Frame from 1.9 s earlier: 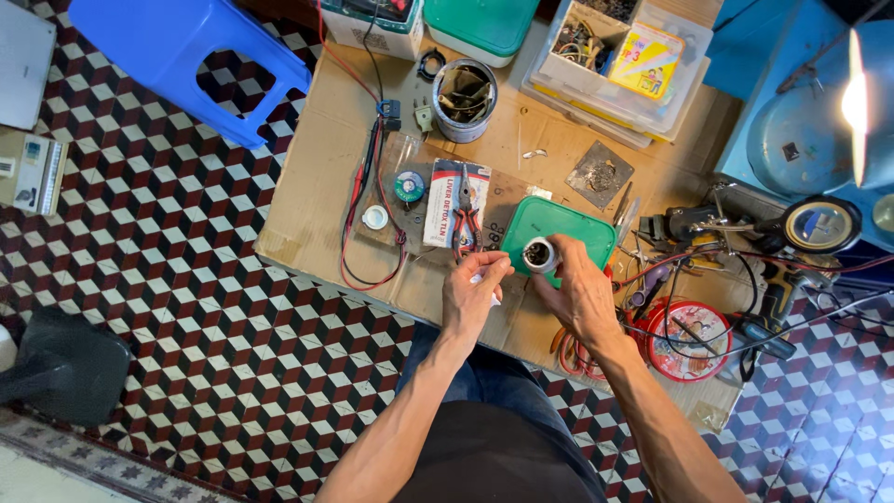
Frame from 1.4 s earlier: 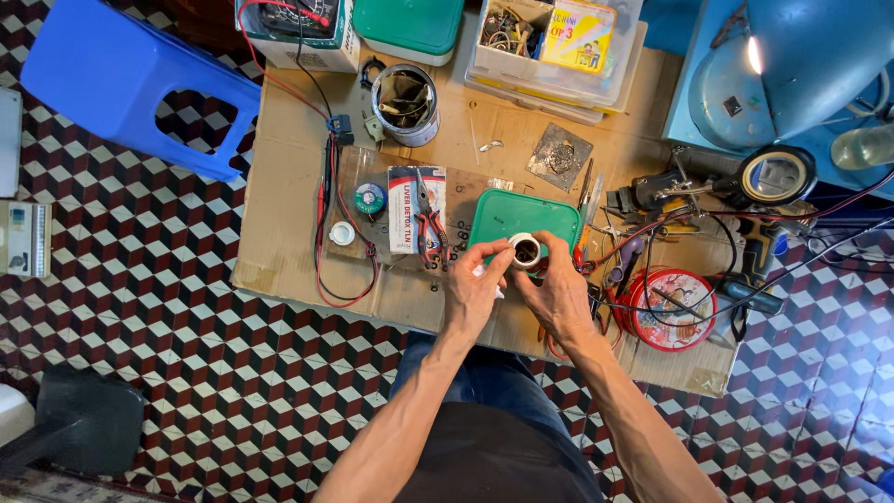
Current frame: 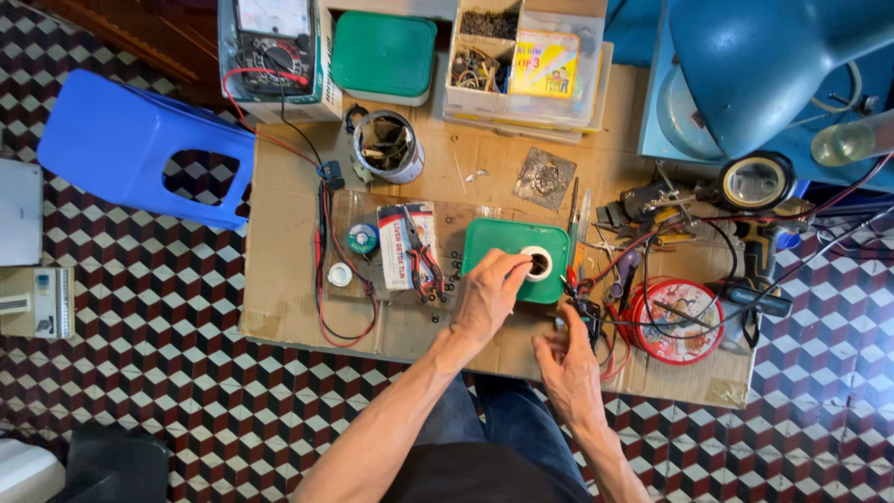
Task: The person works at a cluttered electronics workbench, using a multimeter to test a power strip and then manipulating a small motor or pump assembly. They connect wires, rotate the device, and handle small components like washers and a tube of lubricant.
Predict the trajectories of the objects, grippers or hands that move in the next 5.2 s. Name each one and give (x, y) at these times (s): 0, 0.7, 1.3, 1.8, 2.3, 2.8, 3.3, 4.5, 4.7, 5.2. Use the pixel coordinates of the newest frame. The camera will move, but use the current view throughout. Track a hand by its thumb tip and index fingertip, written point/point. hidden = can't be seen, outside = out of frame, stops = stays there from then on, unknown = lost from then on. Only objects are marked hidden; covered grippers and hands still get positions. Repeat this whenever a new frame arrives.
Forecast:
crumpled white tissue: hidden (315, 205) (348, 171) stops
single black washer: hidden (467, 347) (467, 347) (467, 347) (470, 340) (539, 268) hidden hidden hidden hidden
single black washer: (434, 317) (434, 317) (434, 317) (434, 317) (434, 317) (439, 312) (421, 313) (481, 322) (525, 268) hidden
left hand: (522, 265)/(521, 257) (317, 203)/(319, 190) (391, 201)/(392, 186) (423, 255)/(421, 249) (424, 331)/(430, 312) (437, 318)/(434, 311) (422, 319)/(416, 316) (466, 328)/(469, 318) (512, 275)/(515, 266) (521, 255)/(537, 244)
right hand: (537, 339)/(559, 306) (453, 128)/(459, 127) (464, 158)/(468, 148) (462, 351)/(477, 343) (470, 340)/(477, 337) (537, 274)/(546, 261) (486, 333)/(487, 324) (483, 324)/(486, 311) (537, 291)/(548, 281) (557, 273)/(567, 266)

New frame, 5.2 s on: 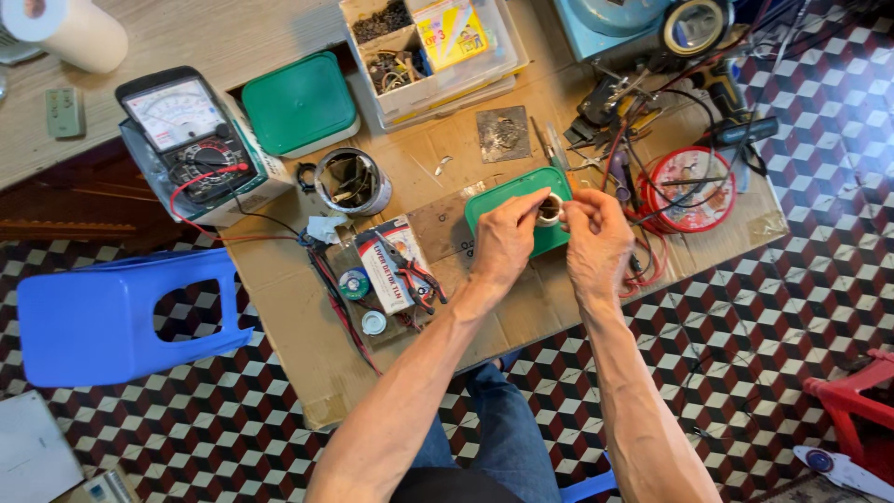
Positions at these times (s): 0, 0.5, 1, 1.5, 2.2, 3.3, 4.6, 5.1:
bunch of small black washers: (467, 251) (467, 251) (478, 269) (477, 273) (476, 279) hidden (462, 312) (459, 316)
left hand: (533, 209)/(541, 191) (435, 225)/(443, 212) (466, 262)/(462, 233) (483, 291)/(482, 256) (474, 330)/(460, 291) (463, 316)/(480, 302) (438, 289)/(486, 302) (453, 294)/(487, 303)
right hand: (575, 206)/(579, 194) (505, 289)/(509, 279) (492, 290)/(501, 269) (512, 303)/(510, 293) (493, 300)/(494, 271) (471, 310)/(465, 273) (462, 348)/(448, 323) (471, 340)/(465, 316)

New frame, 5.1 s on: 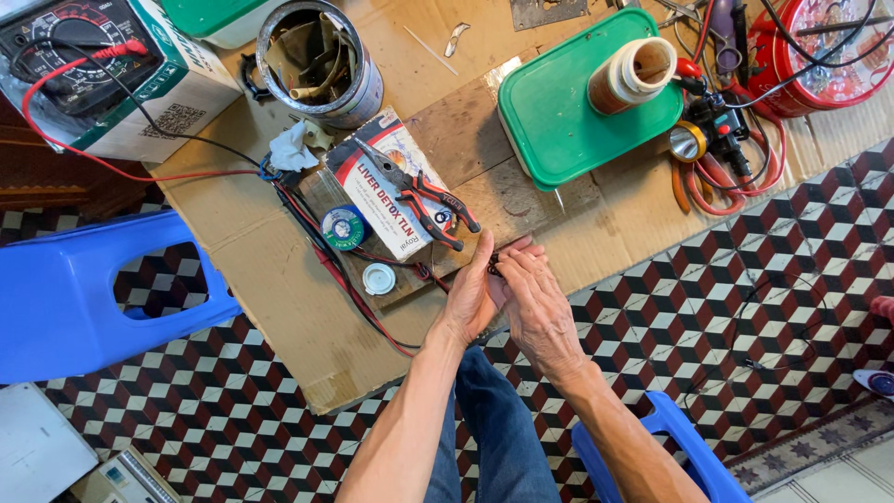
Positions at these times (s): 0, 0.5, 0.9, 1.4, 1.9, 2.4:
small white plastic bottle: (631, 75) (631, 75) (631, 75) (631, 75) (626, 78) (590, 46)
bunch of small black washers: (494, 263) (498, 275) (522, 297) (528, 349) (568, 74) outside
left hand: (481, 233)/(528, 242) (494, 245)/(525, 252) (518, 267)/(548, 277) (508, 313)/(542, 314) (539, 40)/(576, 39) outside
right hand: (514, 295)/(504, 262) (520, 306)/(508, 265) (546, 325)/(547, 291) (640, 313)/(628, 289) (615, 101)/(675, 15) (596, 63)/outside

